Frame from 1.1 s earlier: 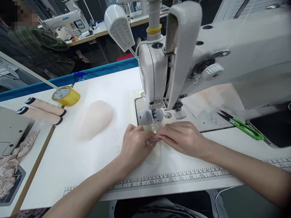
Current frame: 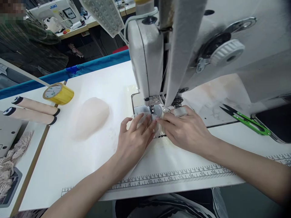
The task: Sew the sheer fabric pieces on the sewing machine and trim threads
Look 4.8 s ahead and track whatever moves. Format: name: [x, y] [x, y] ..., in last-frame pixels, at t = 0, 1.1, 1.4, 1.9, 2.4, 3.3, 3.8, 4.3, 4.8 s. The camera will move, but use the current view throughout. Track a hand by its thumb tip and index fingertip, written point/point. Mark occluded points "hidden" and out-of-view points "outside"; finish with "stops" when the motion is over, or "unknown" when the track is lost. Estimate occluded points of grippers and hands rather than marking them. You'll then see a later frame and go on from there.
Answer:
sheer pale pink fabric piece: [155, 128] [155, 128] [155, 127] [153, 126] [153, 122] [154, 122] [153, 120] stops
left hand: [152, 129]/[159, 119] [153, 125]/[156, 117] [152, 124]/[156, 116] [140, 139]/[148, 136] [155, 122]/[147, 131] [151, 135]/[159, 127] [150, 126]/[158, 116] [150, 130]/[156, 122] [149, 127]/[155, 118]
right hand: [166, 121]/[159, 121] [163, 119]/[160, 118] [165, 118]/[162, 119] [164, 123]/[160, 127] [161, 116]/[160, 117] [167, 126]/[163, 131] [167, 117]/[160, 122] [160, 123]/[158, 119] [160, 120]/[157, 117]

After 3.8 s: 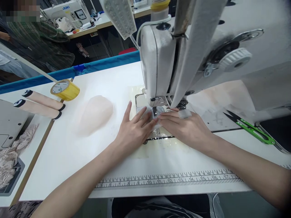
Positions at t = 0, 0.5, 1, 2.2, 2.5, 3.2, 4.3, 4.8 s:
left hand: [152, 126]/[161, 118] [152, 130]/[159, 123] [152, 127]/[158, 120] [158, 133]/[152, 112] [146, 122]/[152, 118] [148, 124]/[157, 120] [148, 126]/[158, 119] [148, 129]/[157, 121]
right hand: [169, 119]/[163, 124] [162, 124]/[160, 120] [163, 122]/[159, 118] [168, 118]/[164, 120] [167, 126]/[158, 128] [170, 123]/[164, 121] [166, 124]/[160, 118] [168, 121]/[165, 127]

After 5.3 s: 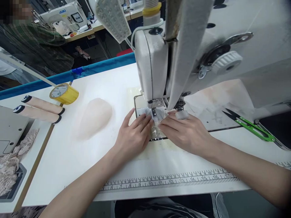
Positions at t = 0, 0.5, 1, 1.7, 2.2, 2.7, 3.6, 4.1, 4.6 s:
sheer pale pink fabric piece: [155, 120] [153, 118] [153, 118] [152, 118] [145, 145] outside [78, 117] [89, 118] [93, 121]
left hand: [148, 130]/[155, 121] [148, 126]/[154, 117] [148, 124]/[153, 115] [148, 124]/[154, 115] [145, 142]/[139, 138] outside [77, 101]/[84, 103] [84, 108]/[84, 102] unknown
right hand: [166, 123]/[163, 128] [165, 121]/[161, 123] [160, 124]/[158, 120] [168, 121]/[157, 120] [161, 148]/[149, 130] [151, 147]/[139, 154] [97, 115]/[92, 100] [109, 115]/[101, 108] [181, 123]/[170, 122]

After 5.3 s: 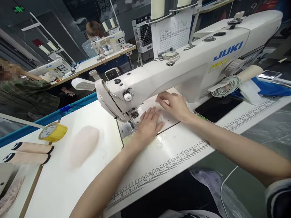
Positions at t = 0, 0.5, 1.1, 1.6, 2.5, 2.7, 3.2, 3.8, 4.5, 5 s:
sheer pale pink fabric piece: [160, 109] [169, 155] [140, 151] [133, 162] [133, 149] [133, 148] [133, 148] [132, 148] [136, 153] [135, 141]
left hand: [162, 123]/[160, 113] [156, 127]/[158, 120] [136, 142]/[135, 147] [135, 151]/[131, 153] [130, 142]/[133, 142] [130, 142]/[132, 142] [130, 142]/[133, 142] [129, 142]/[128, 143] [132, 146]/[135, 143] [135, 141]/[132, 135]
right hand: [159, 100]/[157, 101] [159, 141]/[161, 143] [139, 143]/[137, 137] [134, 156]/[129, 145] [134, 139]/[133, 139] [135, 139]/[132, 139] [135, 139]/[132, 139] [135, 140]/[132, 143] [143, 150]/[139, 156] [135, 133]/[136, 136]

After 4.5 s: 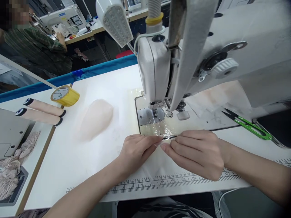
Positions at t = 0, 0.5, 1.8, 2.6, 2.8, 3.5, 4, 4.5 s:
sheer pale pink fabric piece: [160, 151] [158, 134] [158, 126] [159, 126] [159, 126] [159, 130] [160, 124] [158, 125]
left hand: [156, 141]/[161, 140] [158, 134]/[156, 127] [158, 133]/[160, 120] [159, 133]/[158, 121] [158, 132]/[158, 120] [152, 143]/[153, 144] [153, 128]/[159, 130] [146, 127]/[159, 121]
right hand: [171, 151]/[163, 156] [158, 124]/[158, 128] [166, 123]/[161, 123] [166, 120]/[161, 115] [165, 119]/[162, 116] [174, 137]/[177, 142] [173, 121]/[163, 121] [170, 122]/[161, 122]

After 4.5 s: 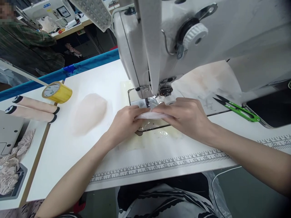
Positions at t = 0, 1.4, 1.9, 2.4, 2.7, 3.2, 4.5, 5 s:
left hand: [139, 117]/[152, 111] [150, 132]/[154, 123] [148, 121]/[153, 112] [145, 117]/[151, 114] [147, 118]/[151, 116] [147, 126]/[154, 117] [144, 117]/[152, 111] [144, 115]/[151, 110]
right hand: [160, 110]/[153, 111] [159, 120]/[157, 125] [160, 110]/[155, 115] [155, 110]/[153, 112] [155, 113]/[153, 115] [159, 113]/[155, 118] [158, 108]/[154, 111] unknown

